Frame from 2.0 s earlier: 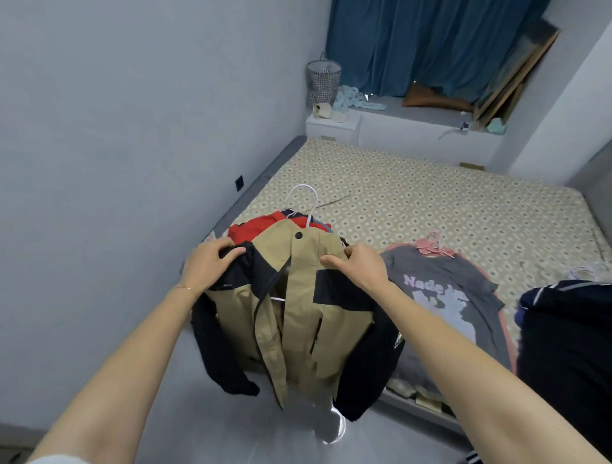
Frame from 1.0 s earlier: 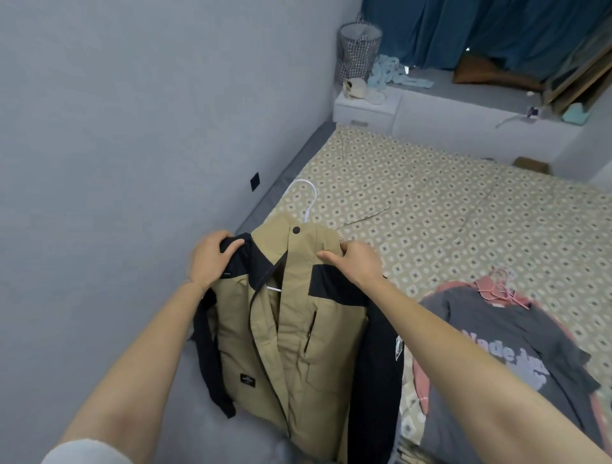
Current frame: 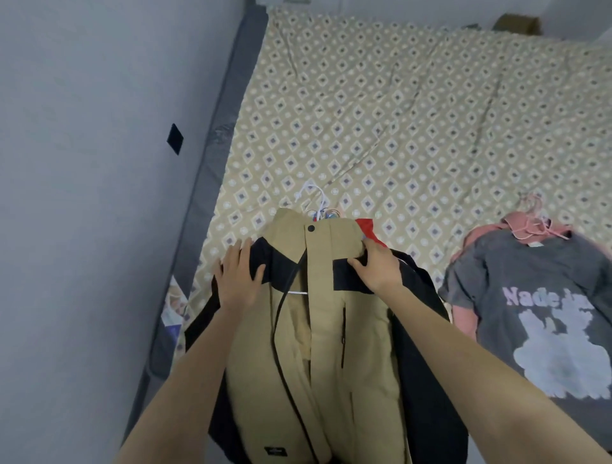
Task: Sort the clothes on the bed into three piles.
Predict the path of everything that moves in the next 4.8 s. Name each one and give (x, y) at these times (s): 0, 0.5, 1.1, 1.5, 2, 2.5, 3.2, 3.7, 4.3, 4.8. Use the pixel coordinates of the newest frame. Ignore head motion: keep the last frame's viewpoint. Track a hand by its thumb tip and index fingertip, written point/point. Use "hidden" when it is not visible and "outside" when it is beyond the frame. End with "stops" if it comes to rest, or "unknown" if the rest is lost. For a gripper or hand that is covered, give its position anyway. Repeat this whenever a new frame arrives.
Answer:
tan and black jacket on hanger: (316, 344) (303, 340) stops
gray printed T-shirt on pink hanger: (545, 330) (545, 330) (545, 330) (545, 330) (545, 330) (545, 330) (545, 330) (548, 332) outside outside
left hand: (260, 266)/(246, 242) (326, 259)/(315, 234) (509, 340)/(488, 302) outside/(594, 327) (595, 312)/(574, 275) (561, 284)/(540, 255) (496, 246)/(482, 238) (506, 253)/(505, 261) outside outside
right hand: (350, 259)/(363, 243) (394, 279)/(409, 241) (606, 364)/outside outside outside outside (579, 259)/(588, 238) (586, 261)/(578, 257) outside outside

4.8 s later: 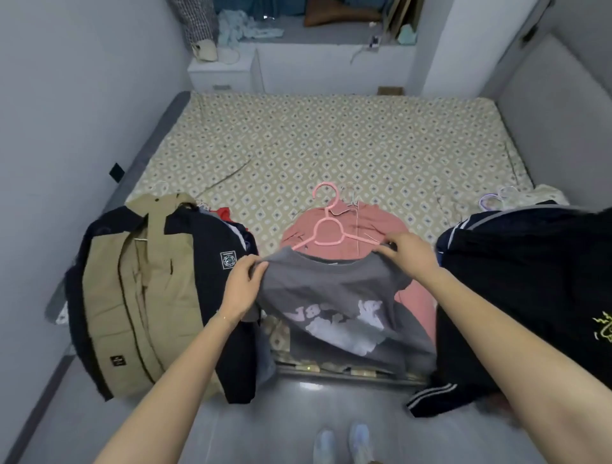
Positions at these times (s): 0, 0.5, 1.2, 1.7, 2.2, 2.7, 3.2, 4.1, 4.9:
gray printed T-shirt on pink hanger: (339, 314) (323, 382) (178, 453) (49, 414) (81, 312) (130, 281) (162, 289) (158, 292) (158, 292)
left hand: (265, 264)/(266, 270) (230, 339)/(225, 353) (45, 397)/(39, 406) outside outside (63, 205)/(63, 208) (114, 220)/(111, 216) (166, 218)/(170, 208) (272, 245)/(263, 224)
right hand: (373, 247)/(388, 255) (355, 295)/(386, 304) (207, 338)/(246, 346) (35, 304)/(93, 308) (81, 214)/(107, 221) (139, 187)/(143, 193) (176, 210)/(178, 213) (206, 230)/(220, 210) (326, 259)/(344, 238)

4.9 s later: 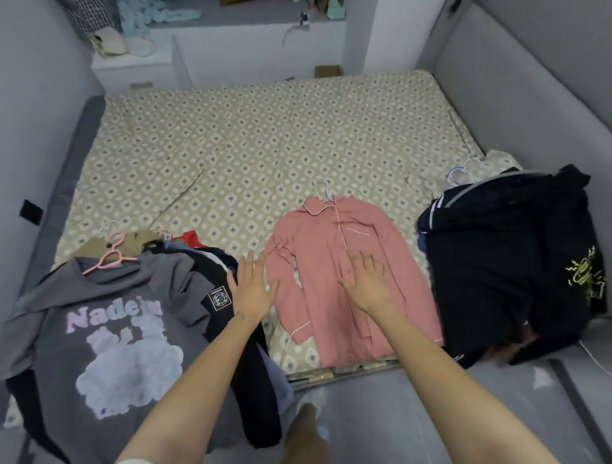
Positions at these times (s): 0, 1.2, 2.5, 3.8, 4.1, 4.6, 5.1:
pink button-up shirt on hanger: (344, 277) (344, 277) (356, 282) outside outside outside outside
left hand: (277, 276)/(259, 252) (311, 227)/(295, 221) (312, 232)/(306, 238) (347, 459)/outside outside outside outside
right hand: (340, 278)/(352, 250) (356, 221)/(358, 208) (363, 215)/(375, 221) (442, 396)/(465, 387) (375, 457)/(394, 428) outside outside

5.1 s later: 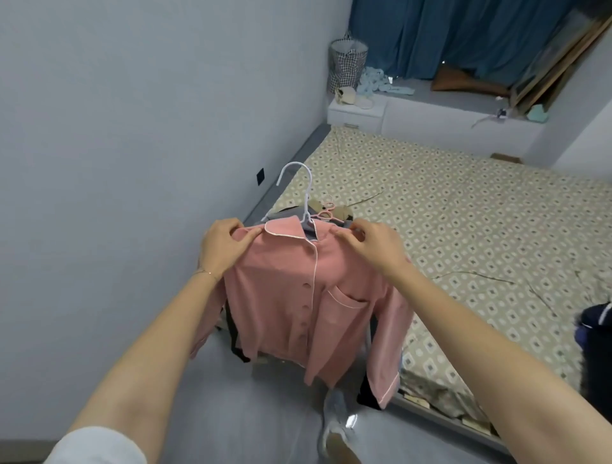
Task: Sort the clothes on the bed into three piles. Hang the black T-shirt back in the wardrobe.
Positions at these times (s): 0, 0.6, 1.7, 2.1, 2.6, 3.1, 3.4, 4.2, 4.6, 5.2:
pink button-up shirt on hanger: (304, 301) (321, 257) (321, 265) (321, 265) (321, 265) (321, 265) hidden hidden hidden hidden
left hand: (260, 229)/(238, 243) (292, 195)/(279, 203) (311, 215)/(311, 206) (367, 212)/(368, 198) (497, 259)/(495, 234) outside/(607, 272) outside outside outside outside
right hand: (337, 229)/(354, 240) (344, 197)/(352, 205) (357, 220)/(366, 211) (407, 225)/(423, 215) (561, 303)/(594, 292) outside outside outside outside outside

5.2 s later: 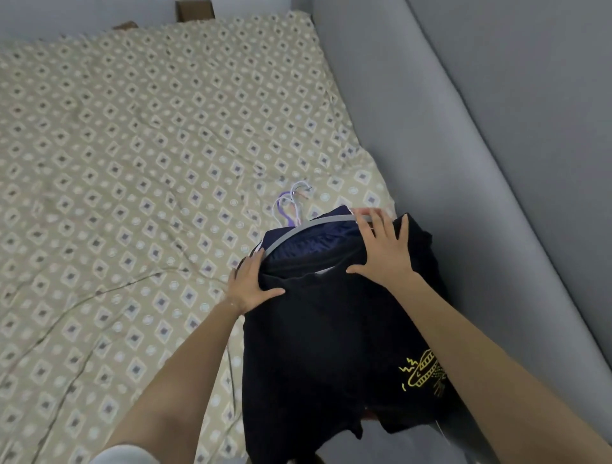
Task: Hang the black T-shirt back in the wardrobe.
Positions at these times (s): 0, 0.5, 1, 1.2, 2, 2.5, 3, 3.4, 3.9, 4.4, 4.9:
black shorts with yellow print on gray hanger: (339, 340) (338, 353) (319, 381) (304, 392) outside outside outside outside outside hidden hidden
left hand: (284, 289)/(261, 249) (270, 292)/(253, 300) (243, 290)/(225, 304) (244, 318)/(216, 329) outside outside unknown
right hand: (346, 267)/(361, 208) (352, 270)/(364, 249) (365, 288)/(388, 297) (382, 349)/(408, 366) outside outside unknown

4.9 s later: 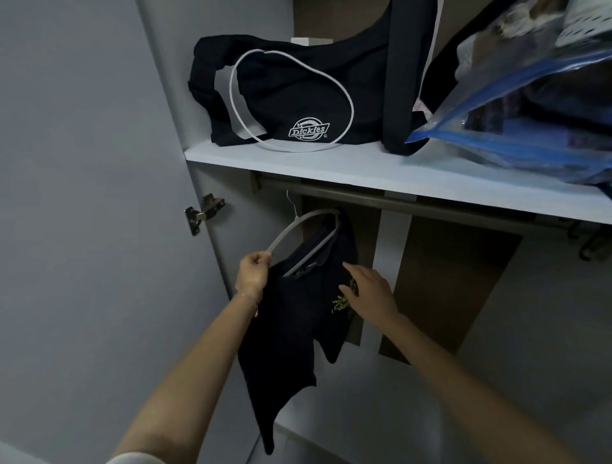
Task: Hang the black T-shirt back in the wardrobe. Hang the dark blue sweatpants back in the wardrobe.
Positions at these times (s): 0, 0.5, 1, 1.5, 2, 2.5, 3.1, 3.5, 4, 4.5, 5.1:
black shorts with yellow print on gray hanger: (295, 316) (282, 297) (272, 292) (269, 288) (278, 281) (278, 281) hidden hidden hidden hidden hidden
left hand: (269, 252)/(274, 256) (265, 234)/(269, 239) (250, 236)/(257, 241) (256, 250)/(245, 237) (220, 352)/(199, 329) outside unknown
right hand: (341, 285)/(346, 262) (340, 270)/(344, 247) (337, 268)/(339, 245) (314, 278)/(314, 255) (240, 334)/(237, 303) outside unknown

